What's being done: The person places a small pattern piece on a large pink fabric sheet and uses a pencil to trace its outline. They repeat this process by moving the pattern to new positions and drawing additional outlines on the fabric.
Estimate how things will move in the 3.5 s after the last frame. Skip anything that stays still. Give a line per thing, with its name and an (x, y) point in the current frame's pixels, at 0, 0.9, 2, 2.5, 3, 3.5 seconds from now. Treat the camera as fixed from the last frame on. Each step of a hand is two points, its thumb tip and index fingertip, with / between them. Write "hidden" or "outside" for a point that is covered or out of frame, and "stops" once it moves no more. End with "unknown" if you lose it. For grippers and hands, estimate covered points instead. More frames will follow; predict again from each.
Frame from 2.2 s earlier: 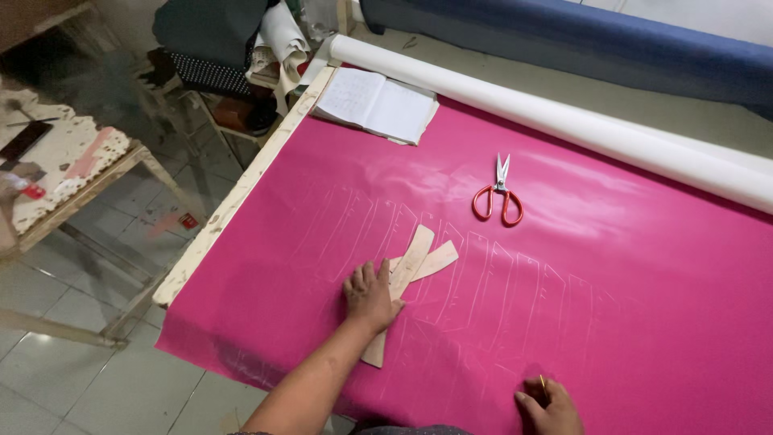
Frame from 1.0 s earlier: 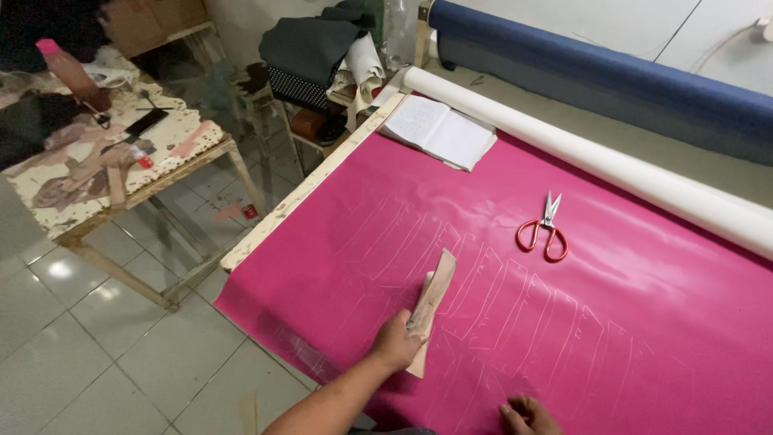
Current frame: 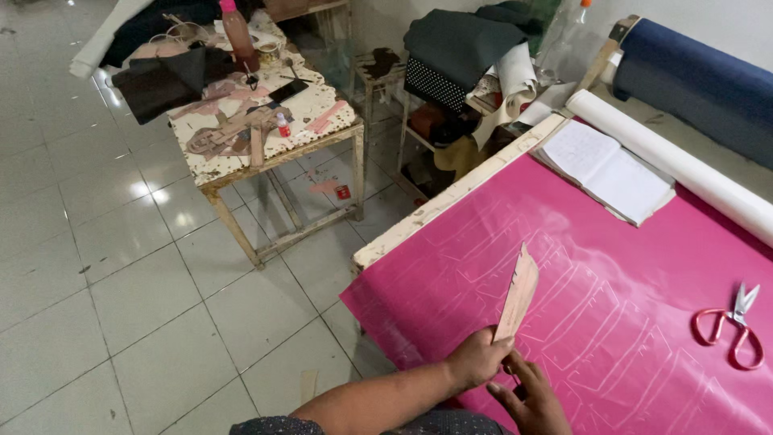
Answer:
long cardboard pattern strip: (516, 302) (493, 342) (506, 375) (480, 367) (449, 321) (421, 280)
long cardboard pattern strip: (522, 353) (492, 361) (507, 399) (478, 386) (450, 345) (422, 320)
left hand: (511, 340)/(517, 342) (472, 282)/(487, 299) (472, 284)/(493, 293) (456, 314)/(461, 308) (443, 322)/(452, 321) (418, 295)/(433, 291)
right hand: (494, 389)/(509, 349) (544, 403)/(540, 391) outside (521, 418)/(518, 406) (476, 368)/(468, 358) (453, 320)/(449, 319)

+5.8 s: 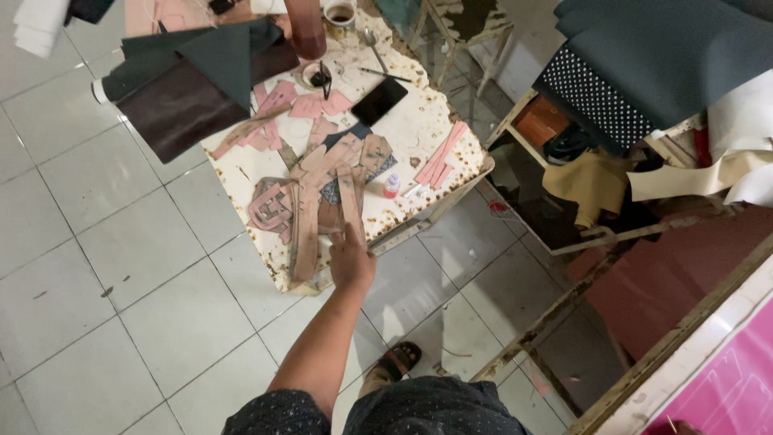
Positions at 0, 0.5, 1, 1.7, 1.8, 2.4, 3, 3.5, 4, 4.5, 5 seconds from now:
long cardboard pattern strip: (350, 208) (328, 203) (301, 210) (301, 210) (301, 210) (301, 210) hidden hidden hidden hidden hidden
small notched pattern piece: (373, 155) (373, 155) (373, 155) (370, 150) (372, 150) (579, 286) outside outside outside outside outside
small tan pattern piece: hidden hidden hidden hidden hidden (587, 291) outside outside outside stops
left hand: (369, 253)/(345, 223) (353, 230)/(337, 217) (373, 177)/(354, 161) (368, 171)/(352, 165) (372, 168)/(349, 152) (536, 285)/(539, 282) outside outside outside outside outside

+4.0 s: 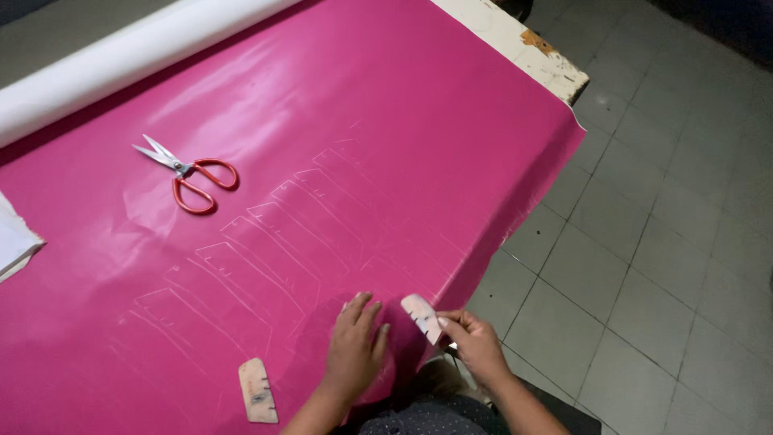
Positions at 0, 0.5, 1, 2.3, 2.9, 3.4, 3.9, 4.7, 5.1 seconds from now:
small notched pattern piece: (423, 318) (476, 198) (486, 175) (499, 115) (492, 126) (489, 116) (460, 106) stops
thin gold pencil: hidden hidden hidden hidden hidden (501, 106) (483, 94) hidden hidden
left hand: (386, 327)/(379, 303) (404, 259)/(382, 240) (391, 255)/(352, 247) (411, 222)/(379, 228) (475, 173)/(442, 168) (476, 178)/(450, 166) (476, 175)/(453, 163) (473, 121)/(448, 103) (468, 121)/(444, 105)
right hand: (445, 323)/(438, 323) (491, 205)/(482, 202) (497, 181)/(486, 179) (501, 117)/(498, 117) (495, 127)/(488, 127) (494, 116)/(488, 116) (480, 102)/(470, 95) (488, 113)/(470, 103) (486, 114)/(468, 102)

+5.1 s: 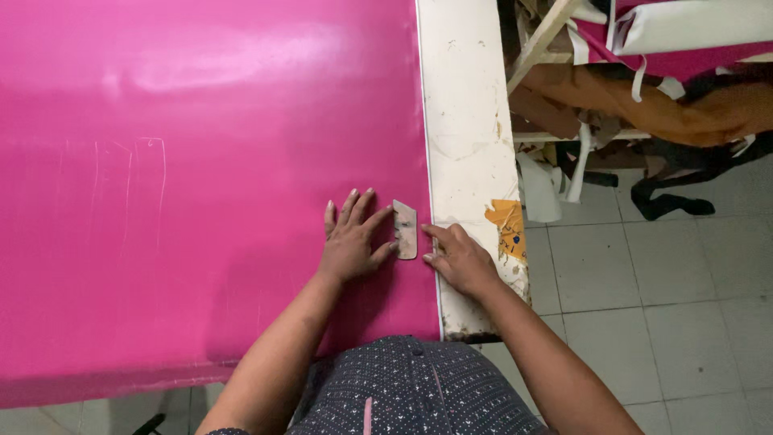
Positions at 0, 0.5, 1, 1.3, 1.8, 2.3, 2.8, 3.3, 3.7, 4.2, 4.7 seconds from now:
thin gold pencil: hidden hidden hidden hidden hidden hidden hidden hidden (435, 216) (402, 227) (402, 225)
left hand: (394, 246)/(388, 207) (393, 247)/(386, 211) (395, 247)/(390, 212) (396, 247)/(392, 213) (397, 248)/(394, 213) (398, 247)/(393, 213) (399, 247)/(393, 212) (398, 245)/(394, 210) (415, 266)/(406, 238) (419, 271)/(407, 244) (419, 270)/(410, 243)
right hand: (425, 257)/(423, 226) (426, 258)/(416, 231) (427, 257)/(419, 231) (427, 257)/(420, 231) (429, 257)/(420, 232) (427, 257)/(419, 232) (427, 258)/(420, 232) (426, 256)/(419, 231) (428, 221)/(425, 212) (396, 235)/(401, 238) (401, 229)/(404, 227)

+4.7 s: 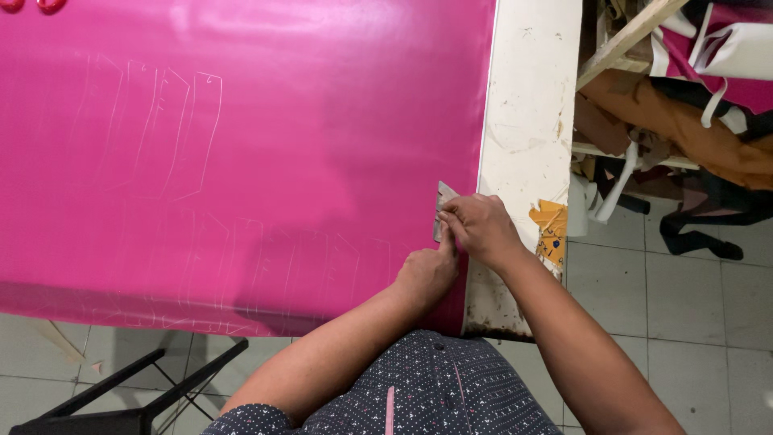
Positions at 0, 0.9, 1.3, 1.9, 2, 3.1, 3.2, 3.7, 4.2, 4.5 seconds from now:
small notched pattern piece: (444, 208) (446, 210) (447, 206) (449, 211) (449, 212) (448, 210) (447, 212) (447, 213) (444, 213) (416, 211)
thin gold pencil: (444, 210) (452, 186) (451, 181) (478, 192) (481, 194) (447, 238) (452, 232) (464, 208) (482, 218) (451, 223)
left hand: (448, 259)/(444, 231) (450, 257)/(448, 242) (451, 252)/(448, 237) (438, 240)/(445, 238) (435, 232)/(446, 220) (435, 233)/(436, 229) (435, 230)/(432, 227) (431, 230)/(430, 226) (424, 231)/(431, 220) (393, 212)/(394, 196)
right hand: (443, 214)/(445, 212) (445, 188)/(450, 185) (445, 178)/(450, 177) (470, 190)/(472, 187) (473, 194)/(475, 192) (440, 242)/(443, 236) (450, 232)/(451, 229) (464, 211)/(464, 207) (476, 217)/(465, 223) (449, 227)/(439, 223)

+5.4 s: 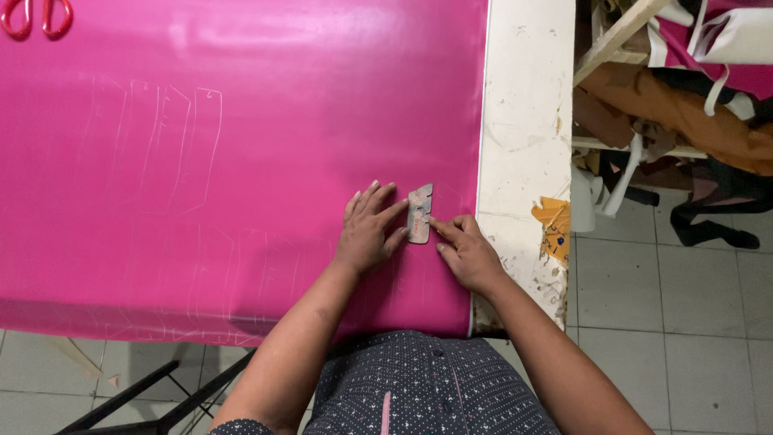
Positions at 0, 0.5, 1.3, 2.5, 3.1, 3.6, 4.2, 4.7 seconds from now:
thin gold pencil: hidden hidden hidden (438, 185) (412, 207) (419, 180) (443, 177) (446, 187)
left hand: (405, 231)/(405, 200) (405, 230)/(403, 200) (404, 232)/(405, 201) (430, 246)/(410, 217) (431, 255)/(421, 231) (430, 243)/(411, 212) (416, 233)/(418, 222) (412, 229)/(419, 227)
right hand: (440, 248)/(432, 219) (436, 250)/(430, 219) (437, 250)/(429, 220) (439, 190)/(438, 193) (401, 213)/(406, 213) (414, 182)/(418, 181) (435, 178)/(441, 177) (437, 189)/(442, 187)

